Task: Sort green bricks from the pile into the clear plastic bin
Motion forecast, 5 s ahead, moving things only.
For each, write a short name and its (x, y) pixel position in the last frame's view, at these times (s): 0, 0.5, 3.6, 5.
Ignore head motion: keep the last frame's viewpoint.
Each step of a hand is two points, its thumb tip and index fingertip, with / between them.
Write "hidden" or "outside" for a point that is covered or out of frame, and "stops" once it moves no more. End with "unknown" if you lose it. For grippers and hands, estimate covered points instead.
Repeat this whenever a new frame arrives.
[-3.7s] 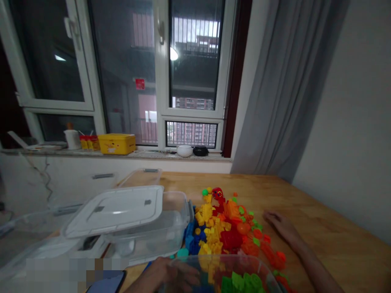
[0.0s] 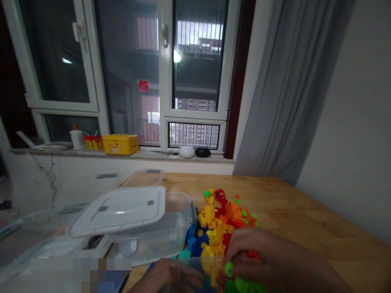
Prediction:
right hand: (235, 275)/(228, 272) (239, 232)/(233, 233) (261, 228)/(265, 234) (263, 234)/(263, 230)

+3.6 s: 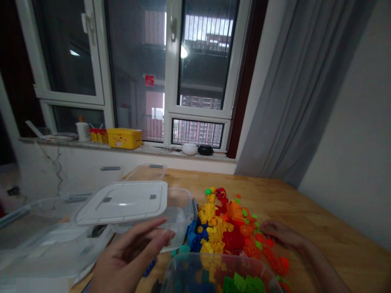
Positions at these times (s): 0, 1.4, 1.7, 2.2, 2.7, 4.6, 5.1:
right hand: (260, 228)/(263, 234) (261, 234)/(261, 230) (261, 234)/(260, 231) (261, 236)/(261, 234) (260, 222)/(263, 226) unknown

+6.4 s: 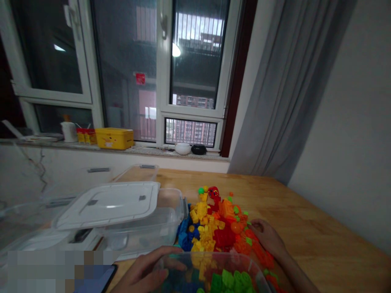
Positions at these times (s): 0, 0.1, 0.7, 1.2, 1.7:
square green brick: (246, 229) (246, 229) (246, 229) (249, 215) (235, 244)
right hand: (250, 224)/(250, 226) (250, 224)/(250, 226) (254, 219)/(254, 225) (254, 215)/(252, 216) (238, 245)/(231, 241)

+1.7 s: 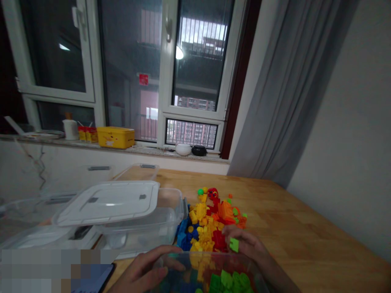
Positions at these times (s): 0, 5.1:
right hand: (237, 245)/(230, 242) (248, 229)/(248, 233)

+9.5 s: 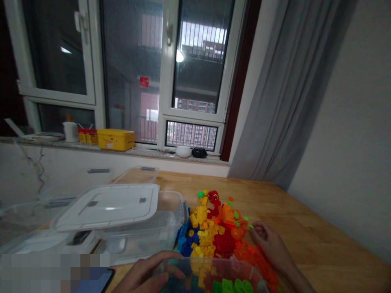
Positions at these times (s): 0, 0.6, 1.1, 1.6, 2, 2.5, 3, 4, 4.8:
clear plastic bin: (211, 278) (211, 278) (211, 278) (212, 283) (212, 291) stops
rounded green brick: (250, 227) (242, 224) (237, 266) (238, 270) (237, 270) (237, 269) (236, 271) hidden hidden
right hand: (252, 229)/(251, 228) (245, 227)/(244, 227) (242, 272)/(234, 266) (243, 274)/(233, 268) (242, 272)/(232, 266) (242, 272)/(234, 266) (241, 272)/(233, 267) (265, 246)/(275, 256) (275, 288)/(273, 273)

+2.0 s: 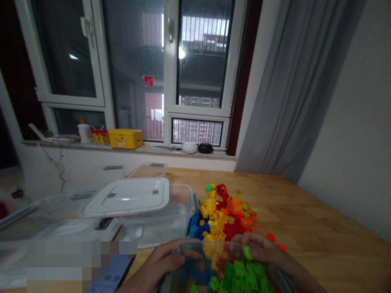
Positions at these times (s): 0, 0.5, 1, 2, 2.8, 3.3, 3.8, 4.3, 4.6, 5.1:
square green brick: hidden hidden hidden hidden hidden hidden (272, 253) (268, 233) (266, 234) (258, 262)
left hand: (184, 258)/(198, 243) (185, 257)/(200, 256) unknown
right hand: (252, 254)/(242, 250) (252, 253)/(244, 250) (252, 254)/(243, 250) (274, 234)/(285, 243) (285, 272)/(283, 258) (285, 269)/(279, 254) (274, 249)/(273, 241) (273, 230)/(269, 223) (270, 231)/(263, 222) (265, 262)/(253, 245)

